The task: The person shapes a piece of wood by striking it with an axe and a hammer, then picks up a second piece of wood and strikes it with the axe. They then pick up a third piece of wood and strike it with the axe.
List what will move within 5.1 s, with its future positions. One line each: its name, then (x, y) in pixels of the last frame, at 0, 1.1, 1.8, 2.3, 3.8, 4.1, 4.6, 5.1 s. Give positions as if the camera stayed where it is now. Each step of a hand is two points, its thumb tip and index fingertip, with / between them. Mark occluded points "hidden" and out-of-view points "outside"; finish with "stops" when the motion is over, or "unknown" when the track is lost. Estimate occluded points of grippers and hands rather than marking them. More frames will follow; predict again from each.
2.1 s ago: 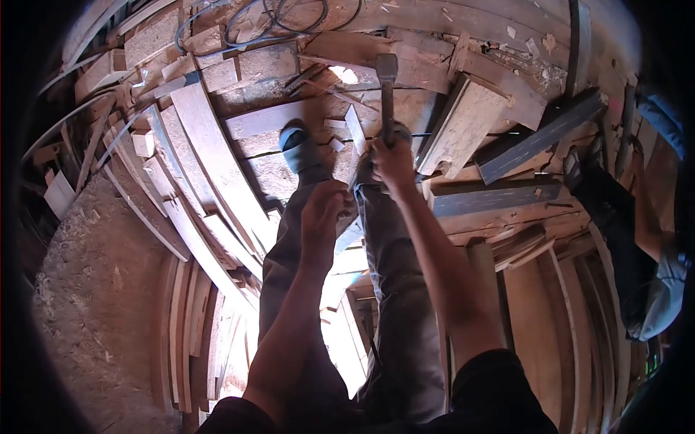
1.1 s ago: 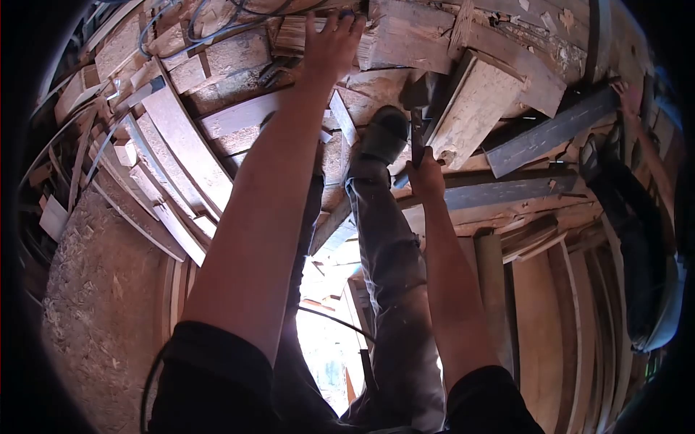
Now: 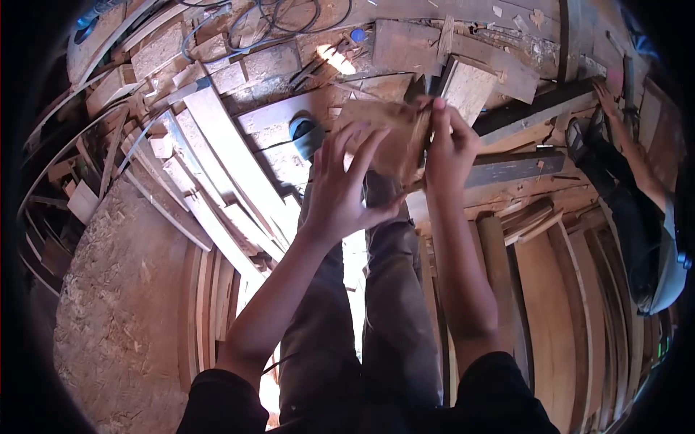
short-handled axe: (417, 89) (417, 89) (417, 89) (400, 124) (381, 130) (383, 140) (578, 234) (382, 151)
short wooden board with green paint: (380, 136) (424, 51) (397, 46) (396, 65) (382, 65) (385, 66) (384, 61) (385, 69)
left hand: (391, 192)/(381, 129) (414, 42)/(416, 25) (390, 35)/(393, 19) (398, 59)/(407, 41) (383, 55)/(396, 39) (388, 54)/(400, 36) (381, 56)/(387, 29) (390, 64)/(399, 40)
right hand: (438, 101)/(420, 106) (428, 114)/(433, 113) (411, 61)/(423, 58) (407, 119)/(433, 109) (398, 133)/(403, 133) (416, 142)/(418, 139) (528, 224)/(527, 197) (444, 138)/(446, 140)

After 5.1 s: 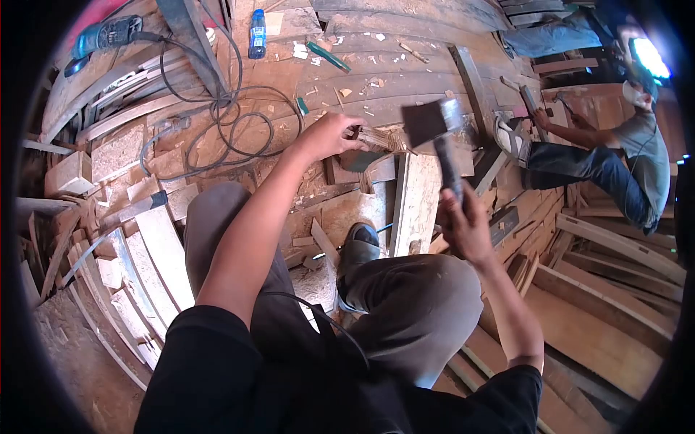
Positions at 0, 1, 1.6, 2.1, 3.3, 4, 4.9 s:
short-handled axe: (443, 150) (441, 164) (615, 177) (417, 155) (435, 159) (451, 145) (424, 221)
short wooden board with green paint: (369, 146) (378, 145) (370, 147) (356, 148) (379, 142) (396, 130) (364, 130)
left hand: (366, 150)/(368, 126) (377, 156)/(379, 131) (364, 149)/(365, 124) (356, 152)/(351, 130) (370, 146)/(372, 125) (381, 123)/(382, 100) (360, 127)/(365, 108)
right hand: (448, 190)/(446, 196) (441, 195)/(443, 210) (598, 196)/(570, 181) (418, 186)/(421, 200) (435, 193)/(437, 211) (441, 190)/(434, 199) (405, 236)/(403, 247)

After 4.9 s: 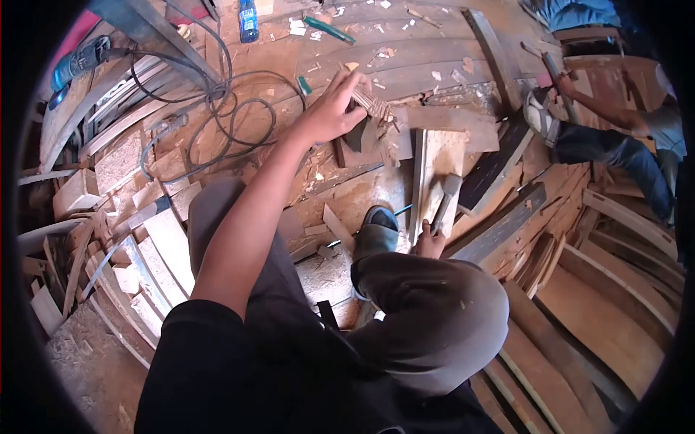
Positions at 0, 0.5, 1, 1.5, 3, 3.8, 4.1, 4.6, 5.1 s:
short-handled axe: (445, 204) (435, 213) (435, 213) (436, 210) (470, 147) (469, 130) (541, 112) (475, 133) (667, 209)
short wooden board with green paint: (367, 112) (377, 116) (371, 114) (369, 109) (409, 120) (408, 115) (415, 113) (410, 113) (415, 114)
left hand: (361, 108)/(366, 86) (395, 100)/(376, 81) (392, 102)/(374, 82) (368, 109)/(365, 83) (399, 126)/(402, 101) (406, 121)/(401, 98) stops
right hand: (424, 221)/(423, 233) (452, 185)/(459, 178) (397, 117)/(404, 104) (426, 238)/(443, 232) (463, 170)/(465, 192) (460, 150)/(466, 178) (509, 138)/(507, 169) (456, 161)/(467, 179) unknown

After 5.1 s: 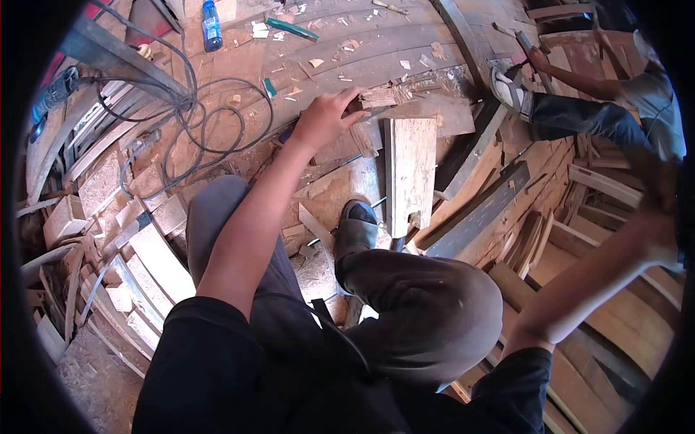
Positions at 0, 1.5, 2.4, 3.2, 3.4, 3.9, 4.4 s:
short-handled axe: (657, 179) (432, 172) (414, 115) (575, 127) (676, 253) (370, 126) (465, 68)
short wooden board with green paint: (375, 104) (375, 126) (338, 125) (457, 65) (393, 98) (297, 161) (338, 94)
left hand: (368, 115)/(362, 90) (370, 163)/(380, 118) (218, 39)/(223, 31) (251, 43)/(257, 35) (243, 43)/(247, 36) (211, 44)/(217, 36) (209, 41)/(213, 34)

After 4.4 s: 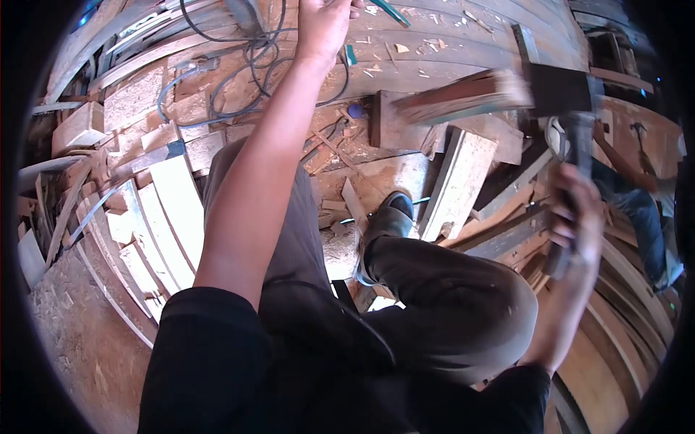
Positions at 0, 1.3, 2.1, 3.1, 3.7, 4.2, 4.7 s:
short-handled axe: (576, 130) (560, 197) hidden hidden hidden hidden hidden
short wooden board with green paint: (462, 98) (455, 171) (442, 162) (435, 125) (433, 128) (426, 123) (418, 86)
left hand: outside (453, 144)/(456, 127) (414, 158)/(420, 136) (445, 137)/(447, 95) (447, 142)/(444, 100) (440, 132)/(430, 94) (428, 91)/(418, 58)
right hand: (570, 175)/(563, 176) (553, 210)/(544, 220) (464, 173)/(478, 169) (466, 129)/(468, 110) (460, 134)/(467, 113) (523, 124)/(529, 114) (517, 174)/(519, 159)

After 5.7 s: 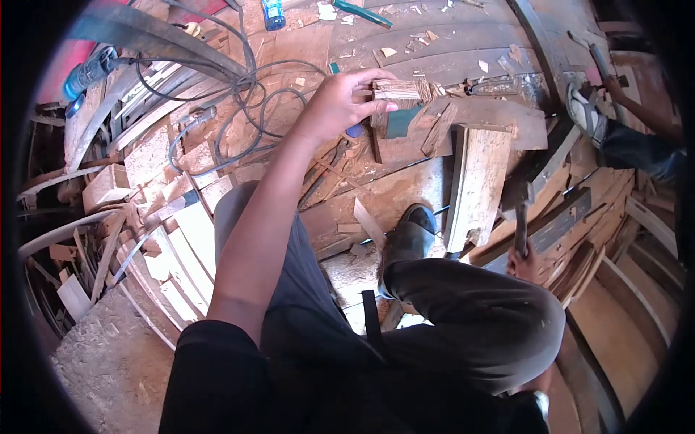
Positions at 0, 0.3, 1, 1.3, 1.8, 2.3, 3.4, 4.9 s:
short-handled axe: (522, 217) (529, 207) (550, 99) (485, 122) hidden (490, 143) hidden (432, 168)
short wooden board with green paint: (404, 102) (413, 110) (409, 111) (418, 117) (420, 117) (420, 126) (627, 70) (364, 81)
left hand: (395, 108)/(394, 81) (412, 113)/(404, 87) (402, 117)/(389, 90) (406, 123)/(396, 94) (405, 118)/(396, 93) (408, 131)/(409, 102) (302, 27)/(322, 22) (346, 105)/(344, 62)
right hand: (511, 248)/(516, 247) (509, 257)/(503, 263) (554, 165)/(543, 177) (490, 173)/(486, 196) unknown

